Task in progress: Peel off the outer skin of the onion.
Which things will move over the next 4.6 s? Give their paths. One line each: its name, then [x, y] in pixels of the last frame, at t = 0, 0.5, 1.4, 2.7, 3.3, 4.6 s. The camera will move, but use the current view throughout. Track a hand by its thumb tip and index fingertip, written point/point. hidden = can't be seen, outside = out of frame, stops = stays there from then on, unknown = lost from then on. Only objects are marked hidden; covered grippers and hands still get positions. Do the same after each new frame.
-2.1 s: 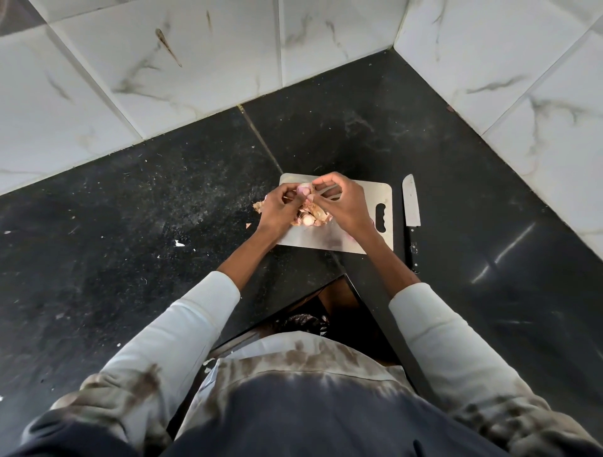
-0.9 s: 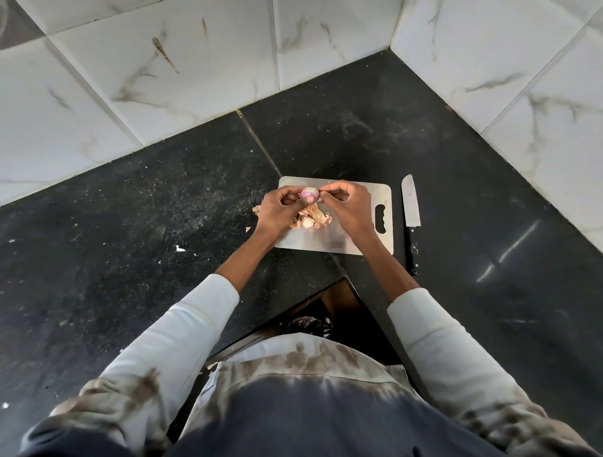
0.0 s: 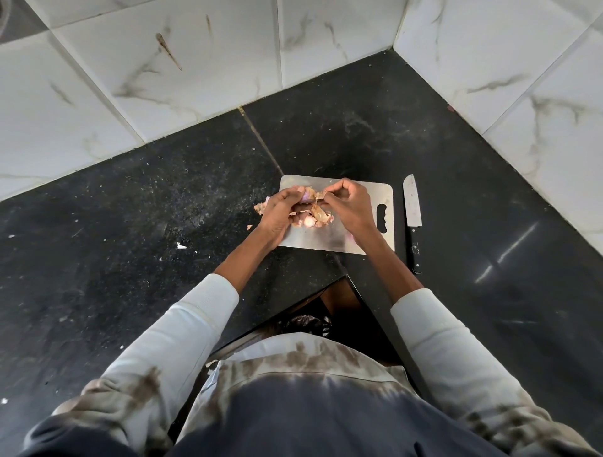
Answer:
left hand: [301, 193]/[309, 197] [287, 191]/[302, 195] [303, 203]/[305, 190] [292, 204]/[308, 195] [297, 202]/[308, 198] [307, 196]/[311, 191]
right hand: [321, 196]/[327, 192] [323, 193]/[328, 190] [308, 200]/[317, 182] [325, 209]/[319, 198] [318, 198]/[319, 195] [309, 199]/[320, 189]

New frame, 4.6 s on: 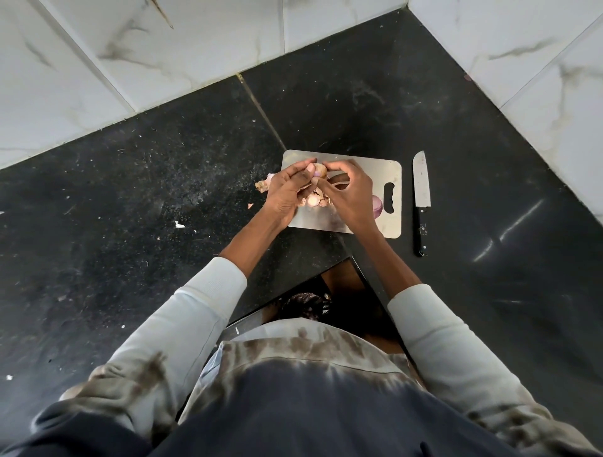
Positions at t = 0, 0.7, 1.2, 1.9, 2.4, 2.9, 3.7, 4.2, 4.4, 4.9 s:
left hand: [312, 174]/[316, 168] [308, 164]/[320, 178] [312, 161]/[317, 174] [312, 164]/[314, 177] [318, 169]/[319, 178] [318, 158]/[320, 171] [320, 164]/[316, 177] [321, 163]/[323, 179] [324, 175]/[324, 170] [322, 173]/[321, 161]
right hand: [315, 177]/[326, 167] [329, 171]/[328, 166] [324, 175]/[328, 169] [320, 177]/[325, 172] [323, 175]/[329, 175] [327, 172]/[331, 165] [326, 172]/[332, 172] [330, 170]/[329, 174] stops

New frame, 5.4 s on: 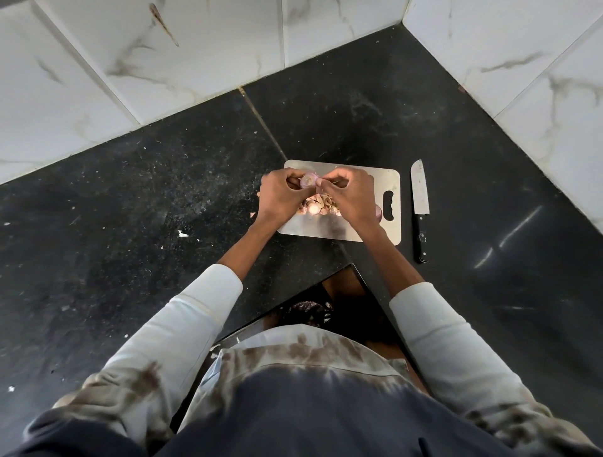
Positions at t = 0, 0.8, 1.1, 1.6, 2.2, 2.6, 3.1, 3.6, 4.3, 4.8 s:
left hand: [318, 188]/[309, 179] [307, 191]/[314, 175] [308, 189]/[307, 177] [315, 187]/[303, 176] [318, 195]/[313, 180] [321, 183]/[312, 174] [308, 175]/[311, 179] [309, 182]/[302, 171] [311, 188]/[315, 185] [318, 174]/[313, 171]
right hand: [319, 179]/[324, 178] [328, 175]/[334, 176] [321, 184]/[328, 181] [313, 178]/[319, 173] [315, 181]/[324, 184] [323, 175]/[326, 173] [322, 174]/[324, 171] [322, 187]/[319, 184] [311, 180]/[319, 172] [314, 169]/[323, 164]

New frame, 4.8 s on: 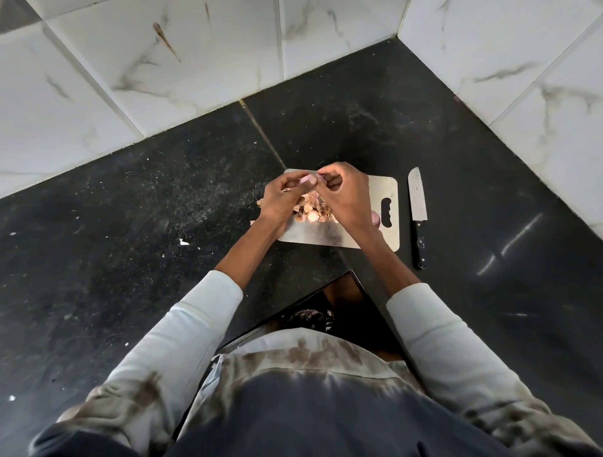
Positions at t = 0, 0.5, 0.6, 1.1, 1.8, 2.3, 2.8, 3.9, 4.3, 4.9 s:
small red onion: [313, 179] [307, 181] [305, 180] [299, 180] [277, 182] [294, 184] [301, 186] [316, 186] [372, 190] [407, 195]
large peeled red onion: [375, 220] [375, 220] [375, 220] [375, 220] [375, 220] [375, 220] [375, 220] [375, 220] [375, 220] [389, 208]
left hand: [315, 183]/[311, 179] [304, 184]/[308, 183] [310, 186]/[311, 187] [292, 179]/[306, 184] [268, 180]/[289, 181] [283, 185]/[309, 188] [292, 185]/[311, 190] [313, 179]/[318, 194] [351, 192]/[359, 184] [380, 215]/[371, 201]
right hand: [311, 177]/[320, 173] [315, 182]/[320, 176] [314, 184]/[319, 177] [315, 187]/[320, 180] [320, 200]/[322, 196] [301, 188]/[308, 177] [310, 188]/[316, 183] [320, 196]/[320, 173] [366, 200]/[373, 183] [407, 192]/[409, 195]

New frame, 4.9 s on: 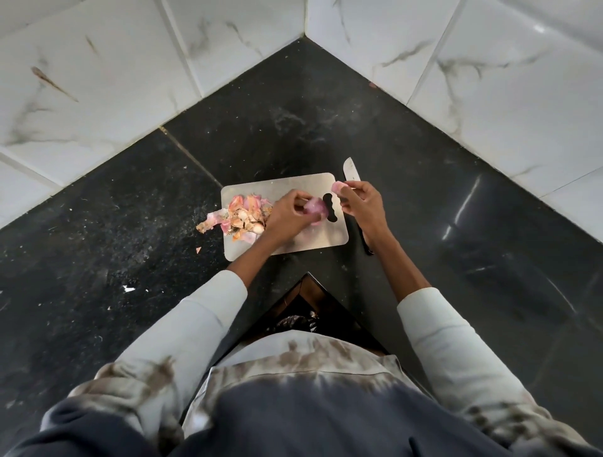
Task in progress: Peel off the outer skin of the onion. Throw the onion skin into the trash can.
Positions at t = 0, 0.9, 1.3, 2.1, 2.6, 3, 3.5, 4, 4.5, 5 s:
small red onion: [339, 188] [324, 183] [322, 188] [320, 194] stops
large peeled red onion: [316, 208] [302, 182] [302, 185] [299, 190] stops
pile of onion skins: [242, 217] [242, 217] [242, 217] [245, 214] [236, 218] [235, 217] [234, 212] [236, 211] [255, 233] [290, 321]
left hand: [320, 213]/[311, 201] [305, 185]/[304, 173] [307, 197]/[301, 178] [217, 195]/[214, 187] [232, 218]/[228, 210] [221, 223]/[220, 219] [235, 207]/[234, 205] [243, 208]/[241, 208] [258, 225]/[257, 222] [281, 297]/[283, 293]
right hand: [338, 186]/[343, 188] [320, 183]/[320, 178] [320, 190]/[325, 184] [277, 193]/[274, 182] [253, 227]/[263, 207] [239, 248]/[269, 197] [235, 243]/[259, 192] [238, 236]/[247, 207] [266, 235]/[262, 230] [288, 305]/[285, 302]

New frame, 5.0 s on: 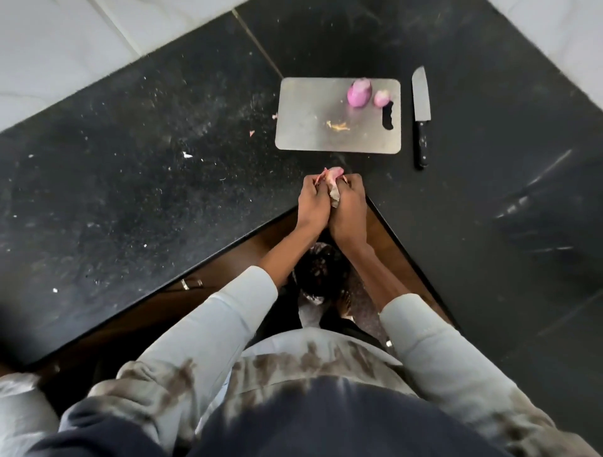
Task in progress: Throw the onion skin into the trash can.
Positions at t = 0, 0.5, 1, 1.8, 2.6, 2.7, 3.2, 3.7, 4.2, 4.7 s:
pile of onion skins: [332, 184] [322, 249] [318, 269] hidden hidden hidden hidden hidden hidden hidden
left hand: [323, 181]/[325, 181] [318, 248]/[316, 251] [311, 268]/[309, 266] [323, 162]/[328, 150] [257, 131]/[254, 110] [250, 132]/[244, 113] [244, 131]/[250, 130] [267, 117]/[268, 103] [267, 118]/[271, 117] [253, 128]/[255, 127]
right hand: [329, 187]/[326, 186] [320, 254]/[322, 246] [331, 278]/[329, 264] [339, 160]/[332, 147] [327, 129]/[329, 118] [325, 123]/[325, 117] [310, 114]/[308, 113] [308, 107]/[313, 103] [303, 121]/[301, 119] [290, 125]/[291, 125]

